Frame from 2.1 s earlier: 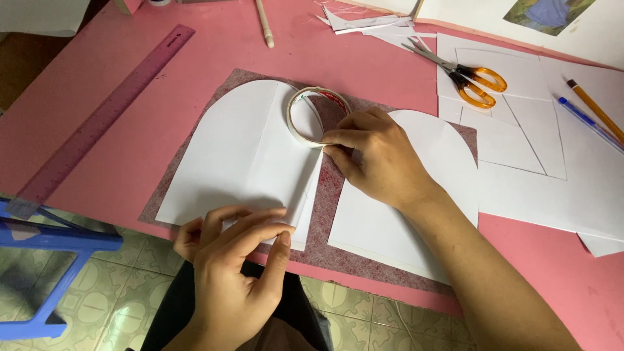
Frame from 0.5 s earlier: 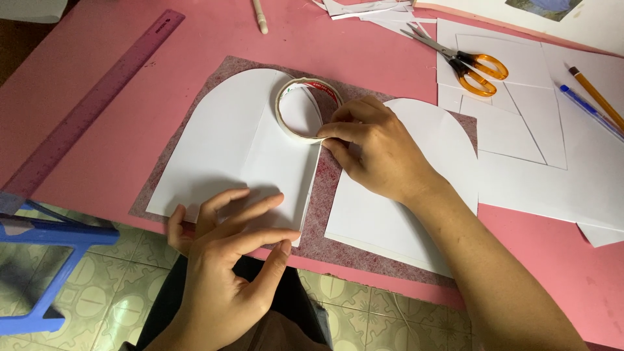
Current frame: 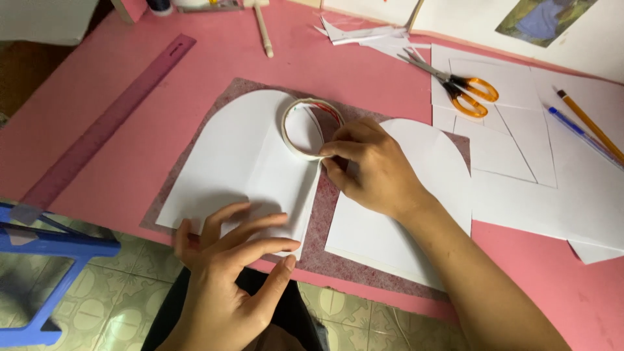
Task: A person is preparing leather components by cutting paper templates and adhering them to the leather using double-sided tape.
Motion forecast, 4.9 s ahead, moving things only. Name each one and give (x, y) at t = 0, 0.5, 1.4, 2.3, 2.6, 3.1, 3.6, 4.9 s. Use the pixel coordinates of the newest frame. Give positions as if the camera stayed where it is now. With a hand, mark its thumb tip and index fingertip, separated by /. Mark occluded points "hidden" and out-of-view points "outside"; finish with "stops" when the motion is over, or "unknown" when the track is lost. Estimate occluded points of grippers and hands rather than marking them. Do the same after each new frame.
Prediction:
roll of double-sided tape: (313, 129) (385, 57) (364, 60) (357, 85) (353, 99) (332, 90) (342, 91) (352, 79)
orange-handled scissors: (449, 81) (449, 81) (449, 81) (450, 95) (453, 116) (432, 114) (415, 116) (444, 95)
left hand: (296, 262)/(297, 255) (377, 97)/outside (372, 89)/(349, 63) (367, 90)/(364, 73) (362, 104)/(366, 74) (341, 94)/(351, 60) (341, 110)/(357, 72) (355, 86)/(351, 23)
right hand: (327, 157)/(319, 156) (394, 98)/(383, 93) (473, 93)/(479, 58) (474, 127)/(471, 106) (473, 138)/(468, 106) (438, 142)/(432, 105) (426, 138)/(413, 106) (443, 127)/(452, 94)

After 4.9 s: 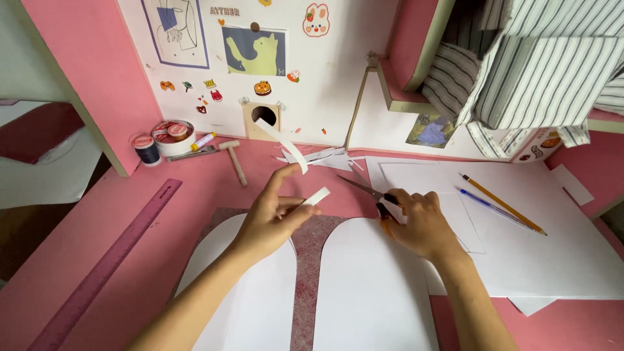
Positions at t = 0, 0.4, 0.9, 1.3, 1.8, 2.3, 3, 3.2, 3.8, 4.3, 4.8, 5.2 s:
roll of double-sided tape: (308, 204) (301, 182) stops
orange-handled scissors: (379, 198) (384, 198) (376, 192) (371, 199) (352, 208) (325, 227) (321, 232) stops
strip of white tape: (283, 143) (327, 155) (340, 180) (344, 205) (322, 202) (276, 160) (288, 166) (289, 167) (288, 165) (284, 164) (288, 166) (281, 169)
left hand: (310, 213)/(300, 169) (311, 194)/(318, 162) (324, 234)/(345, 206) (325, 224)/(326, 201) (320, 213)/(322, 215) (280, 177)/(282, 173) (297, 194)/(292, 180) (297, 194)/(292, 179) (297, 193)/(291, 176) (296, 192)/(290, 177) (277, 170)/(279, 163) (276, 170)/(279, 174)
right hand: (385, 223)/(385, 197) (388, 221)/(393, 197) (355, 208)/(359, 197) (348, 223)/(356, 202) (333, 227)/(336, 211) (314, 246)/(310, 231) (306, 256)/(306, 235) (305, 254)/(307, 237) (304, 254)/(307, 238) (303, 254)/(308, 235) (305, 251)/(310, 231) (304, 257)/(309, 235)

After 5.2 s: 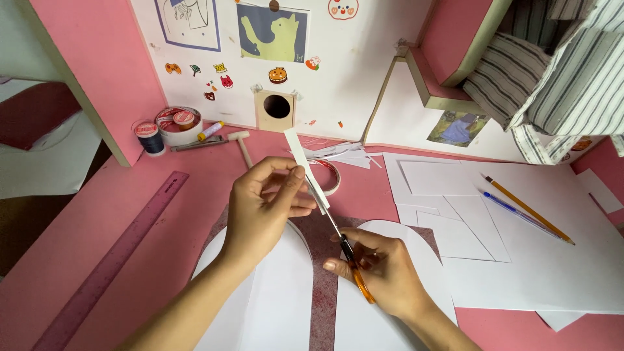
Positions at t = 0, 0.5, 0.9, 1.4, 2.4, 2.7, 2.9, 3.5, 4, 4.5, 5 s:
orange-handled scissors: (344, 241) (354, 231) (351, 244) (349, 243) (348, 241) (348, 241) (348, 241) (353, 238) (347, 244) (342, 248) (350, 250)
strip of white tape: (306, 170) (283, 158) (291, 164) (321, 188) (327, 197) (326, 197) (325, 197) (334, 189) (323, 196) (313, 192) (333, 212)
left hand: (303, 171)/(303, 175) (279, 159)/(281, 162) (288, 164)/(287, 170) (319, 190)/(321, 195) (325, 194)/(328, 205) (323, 194)/(326, 203) (321, 193)/(325, 203) (320, 193)/(318, 199) (314, 185)/(314, 188) (304, 180)/(306, 182) (326, 200)/(326, 207)
right hand: (326, 265)/(329, 240) (337, 245)/(339, 243) (337, 266)/(333, 254) (334, 264)/(332, 249) (329, 260)/(333, 250) (326, 258)/(331, 248) (326, 257)/(338, 259) (331, 253)/(336, 237) (326, 261)/(332, 247) (328, 269)/(328, 258) (329, 264)/(326, 248)

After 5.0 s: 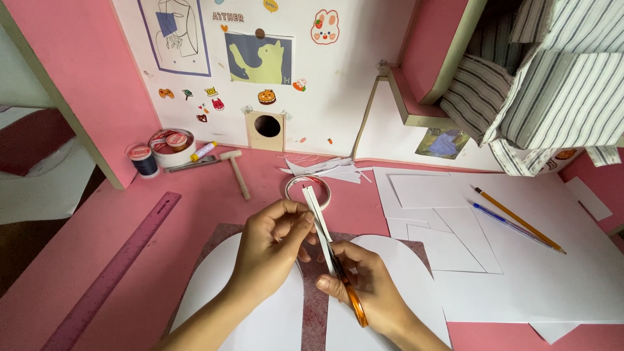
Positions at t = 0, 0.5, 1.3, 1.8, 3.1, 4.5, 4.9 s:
orange-handled scissors: (337, 265) (335, 263) (332, 261) (359, 235) (394, 220) stops
strip of white tape: (320, 228) (318, 228) (316, 228) (309, 219) (288, 301) (289, 297) (313, 291)
strip of white tape: hidden hidden hidden (357, 189) (296, 184) (300, 210) (278, 182)
left hand: (312, 217)/(313, 224) (313, 216)/(313, 219) (313, 217)/(314, 222) (300, 207)/(300, 212) (274, 248)/(296, 194) (291, 256)/(303, 221) (287, 258)/(280, 199)
right hand: (316, 281)/(314, 264) (313, 276)/(312, 263) (311, 278)/(318, 272) (338, 250)/(344, 239) (393, 243)/(414, 227) (306, 320)/(303, 308) (311, 300)/(313, 298)

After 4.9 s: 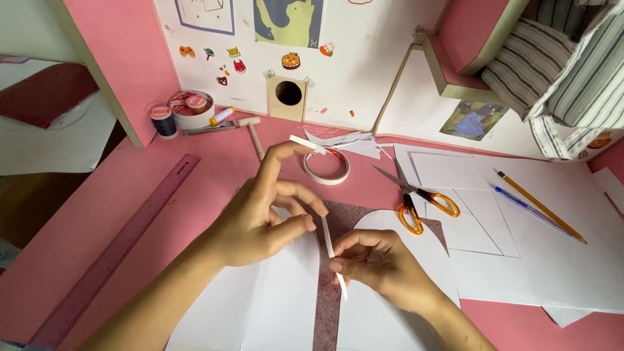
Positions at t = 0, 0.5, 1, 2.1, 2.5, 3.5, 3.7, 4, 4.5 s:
strip of white tape: (332, 257) (344, 219) (332, 242) (318, 318) (318, 319) (318, 318) (319, 315) stops
strip of white tape: (308, 144) (303, 134) (302, 182) (288, 242) (285, 241) (288, 243) (289, 243) (293, 246) (319, 246)
left hand: (312, 222)/(309, 163) (334, 231)/(313, 138) (319, 281)/(310, 189) (310, 350)/(299, 248) outside/(296, 244) outside/(298, 247) outside/(299, 247) (313, 346)/(300, 251) (326, 331)/(321, 250)
right hand: (331, 266)/(333, 265) (374, 229)/(344, 223) (381, 216)/(373, 208) outside outside outside outside outside outside

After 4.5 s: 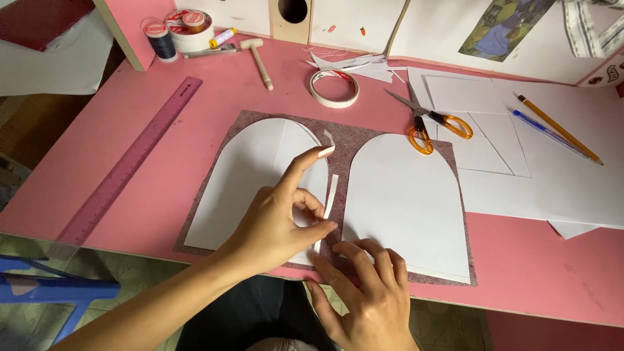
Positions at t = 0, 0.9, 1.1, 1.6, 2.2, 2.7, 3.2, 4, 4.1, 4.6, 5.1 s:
strip of white tape: (328, 148) (336, 137) (339, 139) (339, 143) (341, 147) (339, 140) (331, 135) (321, 135) (322, 135) (314, 100) (327, 107)
left hand: (334, 228)/(330, 153) (334, 201)/(338, 147) (336, 200)/(340, 148) (337, 200)/(341, 148) (336, 199)/(342, 150) (331, 187)/(339, 143) (327, 180)/(330, 139) (327, 180)/(318, 146) (325, 180)/(321, 147) (321, 214)/(315, 98) (323, 210)/(325, 107)

